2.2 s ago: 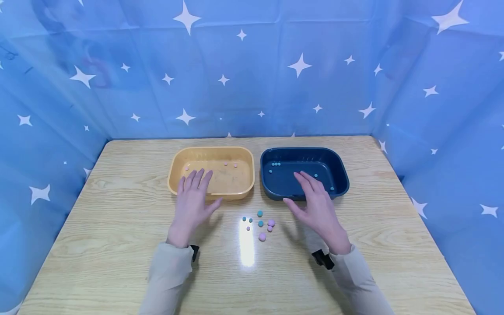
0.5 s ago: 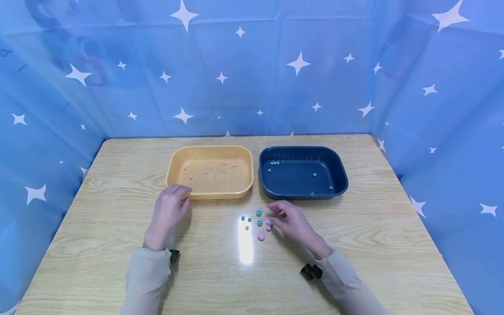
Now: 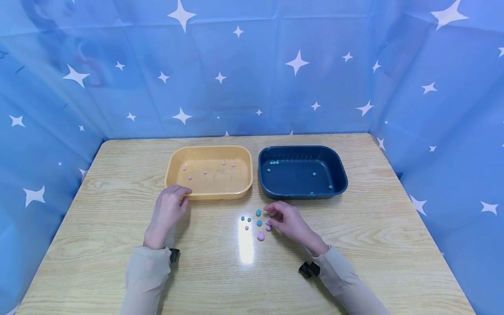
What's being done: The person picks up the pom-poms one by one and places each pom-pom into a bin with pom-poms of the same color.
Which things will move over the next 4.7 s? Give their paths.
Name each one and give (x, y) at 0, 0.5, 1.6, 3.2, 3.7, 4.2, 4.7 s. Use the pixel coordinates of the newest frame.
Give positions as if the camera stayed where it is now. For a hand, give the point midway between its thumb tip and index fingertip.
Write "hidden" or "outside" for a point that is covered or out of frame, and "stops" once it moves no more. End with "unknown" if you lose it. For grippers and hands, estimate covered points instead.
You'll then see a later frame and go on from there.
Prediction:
purple pom-pom: (269, 222) (269, 222) (270, 213) (252, 190) (243, 183) (236, 178) (222, 173)
right hand: (273, 217) (271, 220) (273, 211) (257, 187) (251, 180) (244, 174) (233, 168)

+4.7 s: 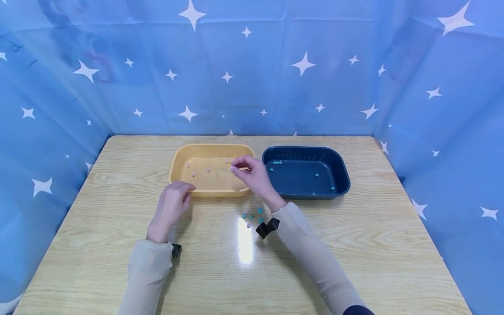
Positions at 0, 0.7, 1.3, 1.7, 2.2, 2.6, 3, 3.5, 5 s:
purple pom-pom: (233, 168) (223, 161) (211, 183) stops
right hand: (238, 166) (228, 159) (227, 158) (228, 158) (230, 164) (233, 168) (237, 172) (244, 179) (262, 224)

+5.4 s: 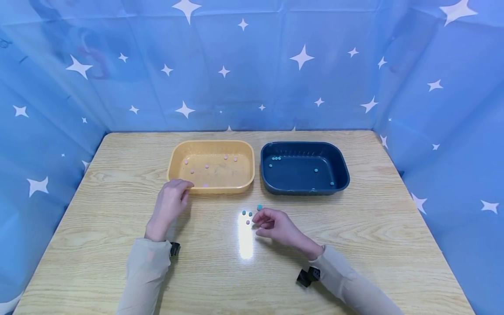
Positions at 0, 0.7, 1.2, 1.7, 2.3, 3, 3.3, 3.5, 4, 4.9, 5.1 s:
purple pom-pom: (261, 232) (260, 233) (260, 233) (258, 226) (254, 213) (245, 199) (241, 191) (239, 188) (236, 181) (231, 170) (229, 167)
right hand: (261, 229) (262, 233) (262, 233) (260, 226) (256, 212) (247, 196) (243, 190) (241, 187) (238, 179) (234, 167) (232, 163)

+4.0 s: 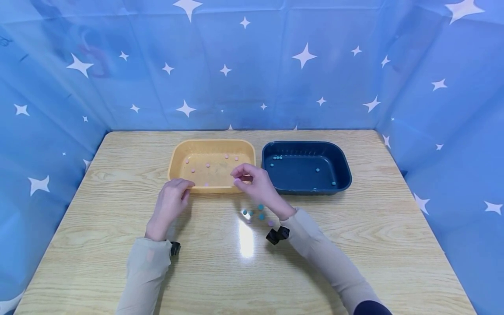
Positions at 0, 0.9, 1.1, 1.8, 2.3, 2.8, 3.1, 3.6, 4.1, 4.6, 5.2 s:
purple pom-pom: (237, 181) (232, 170) (230, 166) (227, 150) (229, 144) (229, 142) (230, 143) (229, 154) hidden hidden hidden
right hand: (239, 179) (235, 167) (233, 163) (230, 147) (233, 141) (233, 138) (234, 139) (234, 143) (238, 143) (244, 150) (251, 162)

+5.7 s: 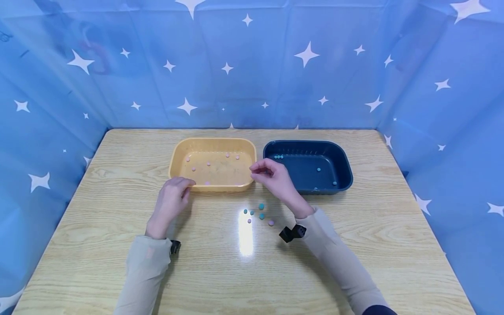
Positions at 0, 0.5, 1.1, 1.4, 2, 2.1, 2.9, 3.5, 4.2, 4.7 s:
small purple pom-pom: (271, 222) (271, 222) (271, 222) (271, 222) (271, 222) (271, 222) (272, 224) (271, 223) (271, 220) (269, 212)
right hand: (258, 172) (262, 181) (269, 193) (274, 201) (276, 215) (276, 217) (274, 221) (274, 221) (274, 219) (272, 211)

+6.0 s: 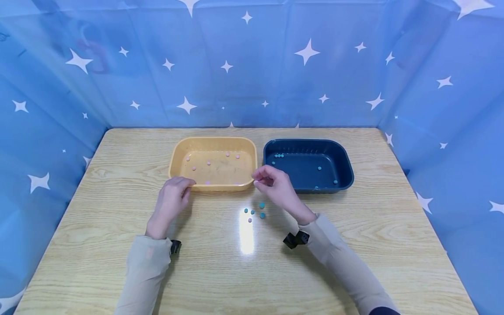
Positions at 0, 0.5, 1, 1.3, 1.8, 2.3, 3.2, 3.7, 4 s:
small purple pom-pom: (256, 182) (248, 175) (241, 169) (239, 166) (232, 162) (227, 159) (221, 153) (214, 176) (214, 176)
right hand: (260, 180) (252, 172) (245, 166) (243, 163) (236, 159) (231, 156) (226, 150) stops

